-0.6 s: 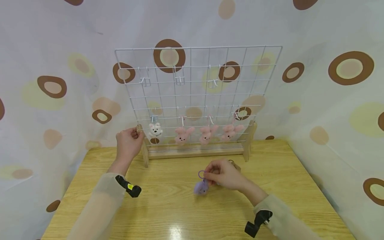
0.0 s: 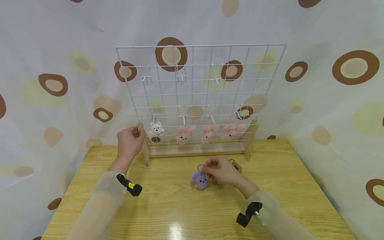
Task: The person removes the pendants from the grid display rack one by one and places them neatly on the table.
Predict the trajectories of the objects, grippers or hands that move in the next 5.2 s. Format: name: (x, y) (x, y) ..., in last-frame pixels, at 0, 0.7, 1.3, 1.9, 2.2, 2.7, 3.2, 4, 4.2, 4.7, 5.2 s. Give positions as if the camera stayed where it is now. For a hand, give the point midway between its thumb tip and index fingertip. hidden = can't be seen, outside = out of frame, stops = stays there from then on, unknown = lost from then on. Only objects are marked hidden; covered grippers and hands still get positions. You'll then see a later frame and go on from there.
right hand: (207, 168) (204, 163) (203, 161) (204, 161) (205, 160) (211, 155) (222, 142) (237, 127) (241, 123) (238, 121) (239, 120)

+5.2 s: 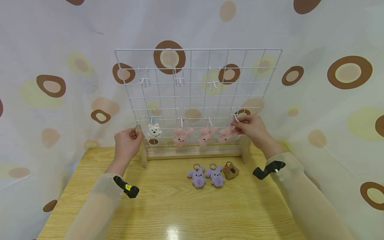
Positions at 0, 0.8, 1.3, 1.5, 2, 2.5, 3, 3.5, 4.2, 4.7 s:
pink plush bunny pendant: (227, 135) (233, 139) (234, 144) (230, 149) (219, 157) (209, 165) (199, 173) (187, 179) (179, 187) (181, 183)
right hand: (236, 122) (240, 120) (240, 126) (237, 130) (225, 140) (214, 147) (202, 155) (189, 163) (183, 168) (183, 163)

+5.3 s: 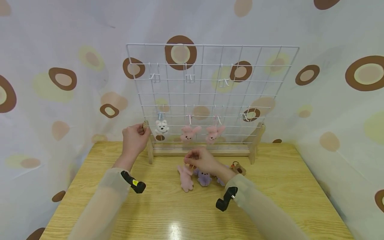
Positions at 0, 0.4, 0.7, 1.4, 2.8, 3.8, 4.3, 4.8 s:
pink plush bunny pendant: (213, 133) (213, 133) (213, 133) (213, 133) (213, 133) (212, 135) (215, 136) (219, 140)
right hand: (190, 159) (188, 157) (188, 156) (194, 154) (222, 130) (220, 123) (223, 122) (227, 123)

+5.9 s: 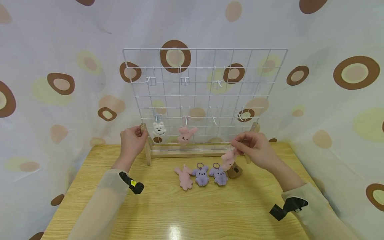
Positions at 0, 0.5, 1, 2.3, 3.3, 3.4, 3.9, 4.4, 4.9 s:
pink plush bunny pendant: (229, 158) (235, 170) (239, 181) (241, 201) (236, 194) (236, 194) (235, 193) (232, 192) (232, 192)
right hand: (236, 143) (243, 155) (247, 166) (250, 186) (240, 175) (239, 176) (237, 175) (233, 168) (223, 158)

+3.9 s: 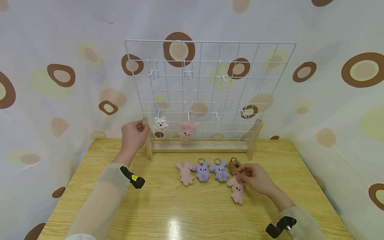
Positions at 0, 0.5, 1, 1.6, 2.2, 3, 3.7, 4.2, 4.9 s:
pink plush bunny pendant: (188, 130) (188, 130) (188, 130) (188, 130) (188, 130) (186, 131) (187, 131) (191, 133) (193, 145)
right hand: (239, 172) (235, 165) (226, 155) (208, 141) (195, 128) (193, 121) (193, 117) (194, 117) (197, 129)

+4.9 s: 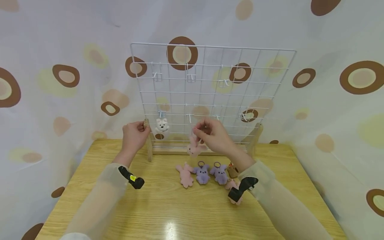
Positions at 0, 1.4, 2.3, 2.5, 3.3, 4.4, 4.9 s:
pink plush bunny pendant: (194, 147) (217, 178) (223, 206) (221, 203) (216, 198) (211, 196) (211, 196)
right hand: (198, 131) (222, 168) (229, 190) (227, 186) (219, 179) (209, 168) (195, 155)

